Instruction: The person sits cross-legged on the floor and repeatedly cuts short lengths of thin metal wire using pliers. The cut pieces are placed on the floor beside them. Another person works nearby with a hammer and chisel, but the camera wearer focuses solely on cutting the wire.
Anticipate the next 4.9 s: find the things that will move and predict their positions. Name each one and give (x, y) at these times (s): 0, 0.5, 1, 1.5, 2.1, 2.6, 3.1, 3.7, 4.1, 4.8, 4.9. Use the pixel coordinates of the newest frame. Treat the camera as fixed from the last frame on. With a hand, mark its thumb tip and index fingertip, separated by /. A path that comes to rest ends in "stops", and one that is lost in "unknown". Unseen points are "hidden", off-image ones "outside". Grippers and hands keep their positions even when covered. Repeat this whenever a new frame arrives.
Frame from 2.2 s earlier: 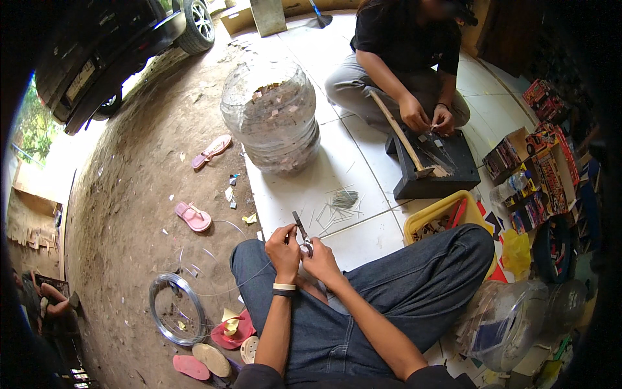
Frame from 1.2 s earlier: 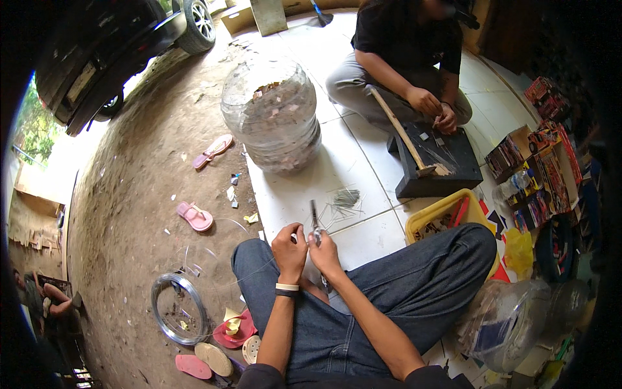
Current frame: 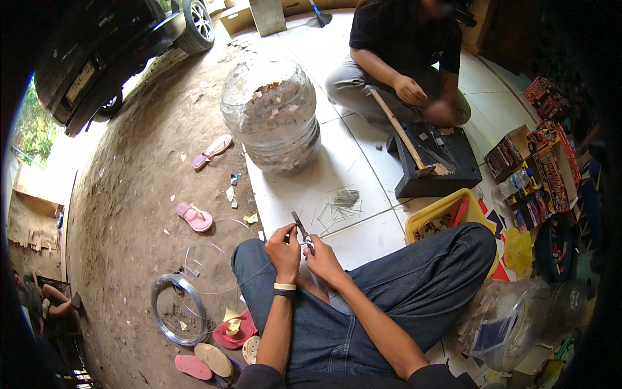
metal cutting pliers: (305, 236) (307, 236) (300, 237) (317, 227) (306, 230) (303, 235) (307, 236) (301, 237) (327, 221) (307, 229) (306, 231)
right hand: (305, 249)/(308, 241) (303, 253)/(310, 249) (301, 248)/(304, 240) (310, 237)/(316, 229) (303, 243)/(307, 230) (302, 249)/(305, 234) (302, 254)/(310, 253) (300, 248)/(305, 242) (316, 231)/(321, 227) (303, 243)/(307, 231) (302, 244)/(306, 233)

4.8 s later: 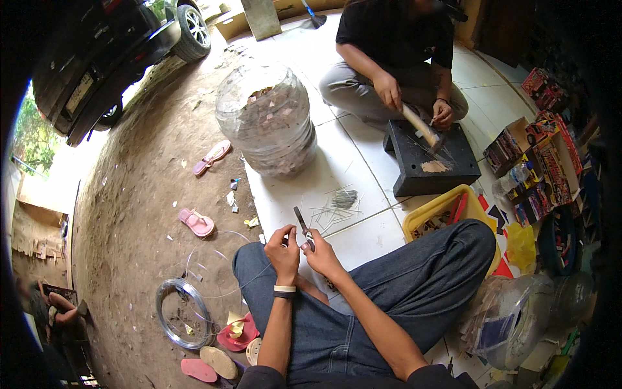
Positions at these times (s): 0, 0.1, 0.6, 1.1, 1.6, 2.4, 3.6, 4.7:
right hand: (302, 245)/(306, 233) (302, 246)/(305, 235) (302, 250)/(311, 243) (309, 243)/(317, 243) (303, 242)/(310, 238) (304, 246)/(306, 237) (302, 247)/(307, 239) (300, 255)/(308, 247)

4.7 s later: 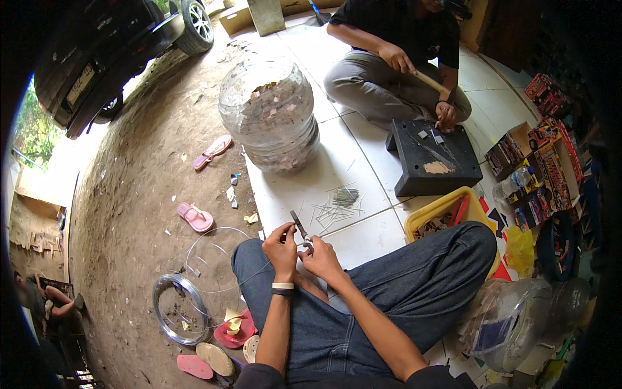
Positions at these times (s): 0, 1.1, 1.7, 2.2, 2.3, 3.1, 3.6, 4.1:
metal cutting pliers: (304, 235) (320, 225) (303, 234) (304, 236) (304, 236) (323, 227) (305, 233) (304, 235)
right hand: (301, 252)/(308, 244) (309, 235)/(316, 228) (303, 247)/(307, 238) (303, 248)/(306, 237) (304, 248)/(306, 236) (312, 236)/(321, 234) (304, 244)/(307, 236) (302, 248)/(305, 236)

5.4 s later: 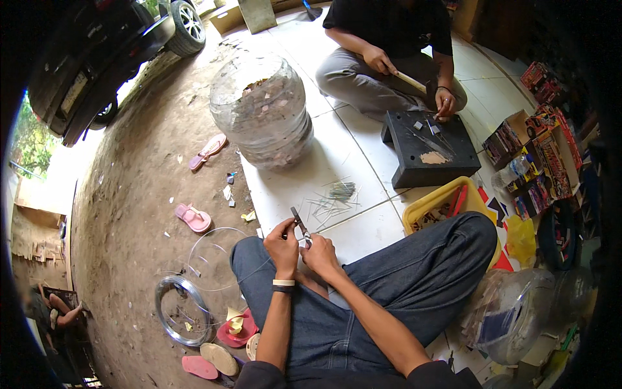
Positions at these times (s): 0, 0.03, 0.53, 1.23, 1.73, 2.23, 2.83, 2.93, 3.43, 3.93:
metal cutting pliers: (305, 231) (305, 231) (299, 228) (300, 227) (302, 226) (302, 229) (314, 223) (303, 227) (319, 213) (302, 225)
right hand: (301, 247)/(310, 244) (302, 245)/(311, 242) (298, 240)/(302, 229) (299, 242)/(303, 229) (301, 238)/(304, 228) (300, 246)/(307, 239) (306, 232)/(313, 226) (299, 238)/(303, 229) (312, 223)/(318, 216) (300, 238)/(304, 226)

